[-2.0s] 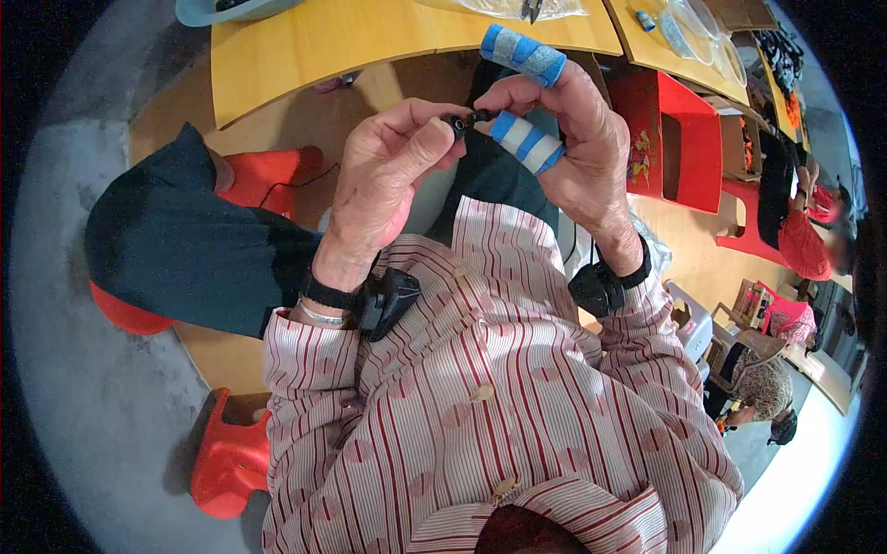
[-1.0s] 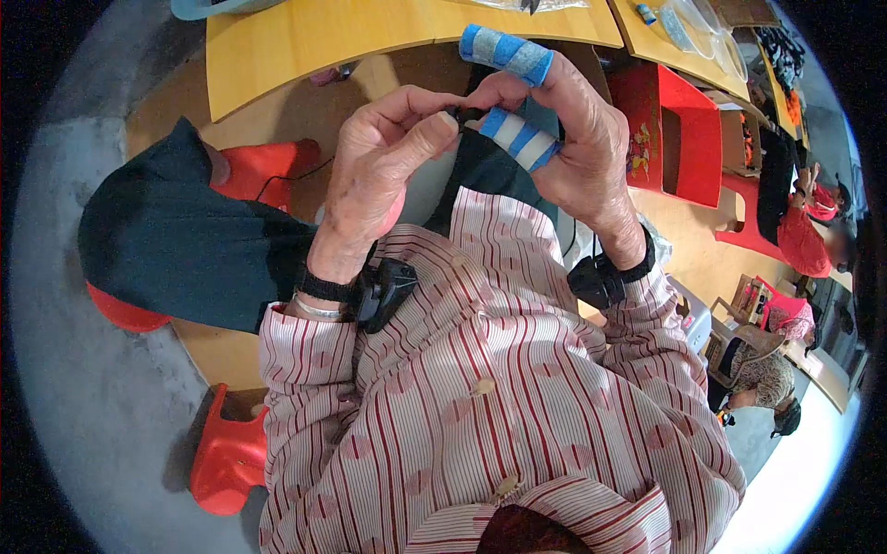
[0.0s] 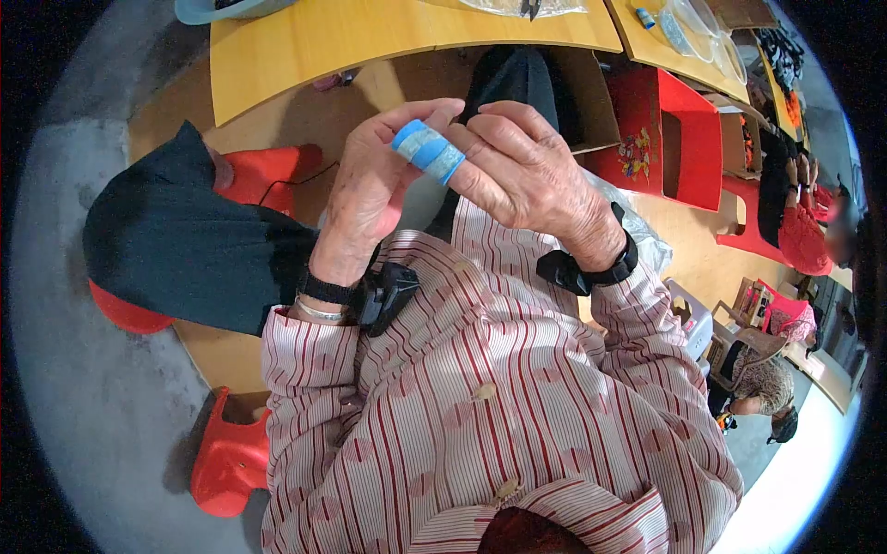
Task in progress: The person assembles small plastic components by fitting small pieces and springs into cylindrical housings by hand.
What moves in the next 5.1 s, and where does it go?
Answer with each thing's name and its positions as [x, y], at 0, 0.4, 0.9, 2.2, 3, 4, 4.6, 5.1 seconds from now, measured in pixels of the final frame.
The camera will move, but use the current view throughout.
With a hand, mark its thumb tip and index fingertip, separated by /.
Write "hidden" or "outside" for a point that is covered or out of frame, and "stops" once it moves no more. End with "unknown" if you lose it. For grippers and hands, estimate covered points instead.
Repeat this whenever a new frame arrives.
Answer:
small black cylindrical plastic housing: [455, 127] [455, 128] [454, 129] [469, 133] [461, 127] [463, 134] [467, 147] [467, 149]
left hand: [434, 125]/[451, 106] [429, 123]/[453, 112] [433, 115]/[457, 107] [456, 123]/[464, 108] [458, 132]/[467, 112] [462, 139]/[444, 92] [467, 144]/[454, 98] [464, 153]/[462, 111]
right hand: [465, 179]/[434, 149] [464, 185]/[431, 150] [473, 146]/[473, 77] [480, 154]/[503, 83] [469, 154]/[485, 89] [486, 161]/[470, 116] [484, 167]/[471, 132] [483, 171]/[481, 138]

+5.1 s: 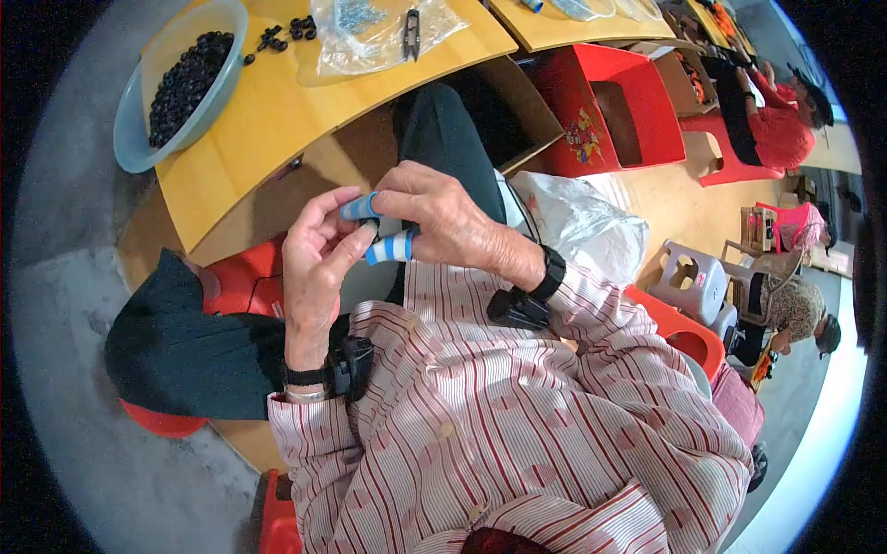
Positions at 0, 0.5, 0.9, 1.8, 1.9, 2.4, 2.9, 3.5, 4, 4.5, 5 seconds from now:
right hand: [396, 238]/[376, 214] [413, 245]/[389, 217] [401, 248]/[386, 219] [394, 248]/[380, 212] [390, 252]/[380, 213] [383, 259]/[372, 220] [381, 258]/[366, 218] [376, 257]/[365, 221] [384, 251]/[374, 214] [396, 236]/[380, 213] [396, 234]/[371, 210]

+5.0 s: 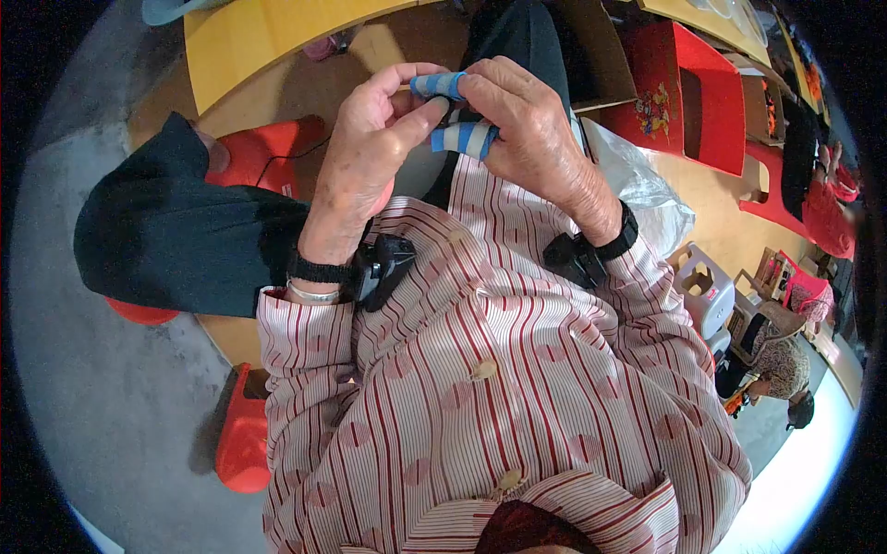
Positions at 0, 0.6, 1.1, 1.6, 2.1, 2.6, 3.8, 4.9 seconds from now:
small black cylindrical plastic housing: [449, 105] [456, 110] [453, 114] hidden hidden hidden [475, 112] [480, 94]
left hand: [442, 106]/[442, 75] [448, 109]/[447, 76] [443, 106]/[444, 79] [444, 112]/[445, 88] [448, 113]/[444, 84] [449, 112]/[442, 86] [431, 88]/[452, 75] [463, 110]/[447, 72]
right hand: [472, 126]/[455, 86] [450, 136]/[451, 97] [445, 142]/[438, 95] [462, 137]/[455, 102] [460, 137]/[450, 101] [447, 140]/[446, 101] [458, 151]/[455, 103] [511, 41]/[462, 55]

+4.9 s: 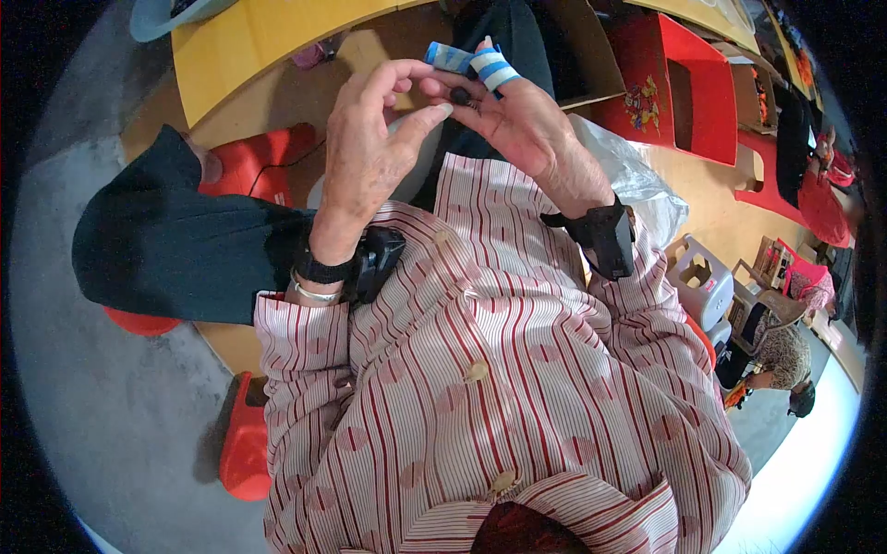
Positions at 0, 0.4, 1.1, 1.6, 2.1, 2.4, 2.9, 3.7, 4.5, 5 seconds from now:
small black cylindrical plastic housing: [460, 96] [452, 98] [487, 78] [517, 62] [537, 52] [550, 58] [541, 79] [501, 82] [490, 78] [470, 52]
left hand: [443, 113]/[426, 76] [447, 114]/[449, 81] [508, 112]/[523, 98] [512, 39]/[513, 51] [527, 31]/[533, 42] [535, 38]/[539, 47] [530, 51]/[530, 62] [491, 69]/[498, 73] [475, 83]/[489, 67] [464, 58]/[472, 44]
right hand: [488, 41]/[441, 58] [489, 41]/[446, 54] [546, 42]/[488, 50] [578, 52]/[542, 51] [583, 55]/[569, 17] [574, 72]/[588, 20] [559, 76]/[566, 28] [556, 79]/[554, 38] [552, 50]/[525, 22] [589, 22]/[505, 17]

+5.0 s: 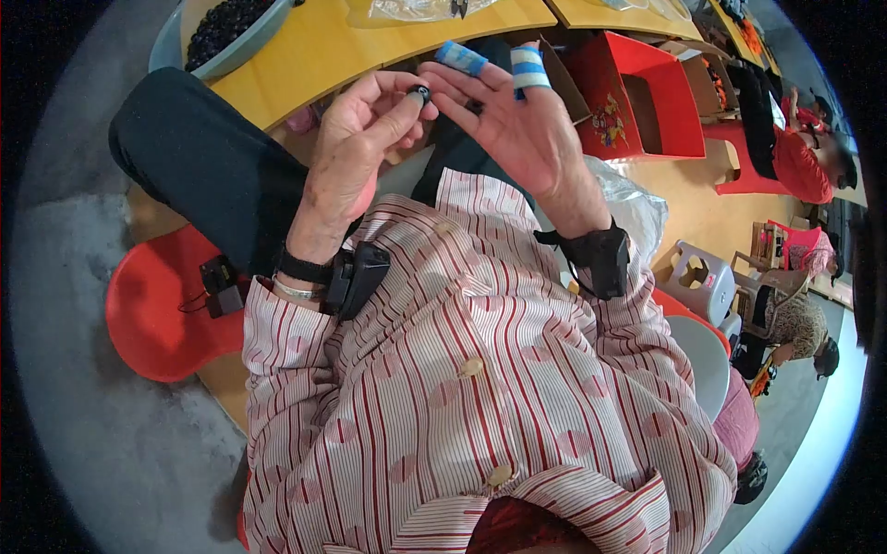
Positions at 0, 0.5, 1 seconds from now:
small black cylindrical plastic housing: [420, 94] [396, 74] [398, 77]
left hand: [414, 101]/[422, 87] [389, 80]/[397, 66] [384, 77]/[392, 68]
right hand: [522, 47]/[450, 56] [451, 93]/[435, 48] [440, 118]/[386, 35]

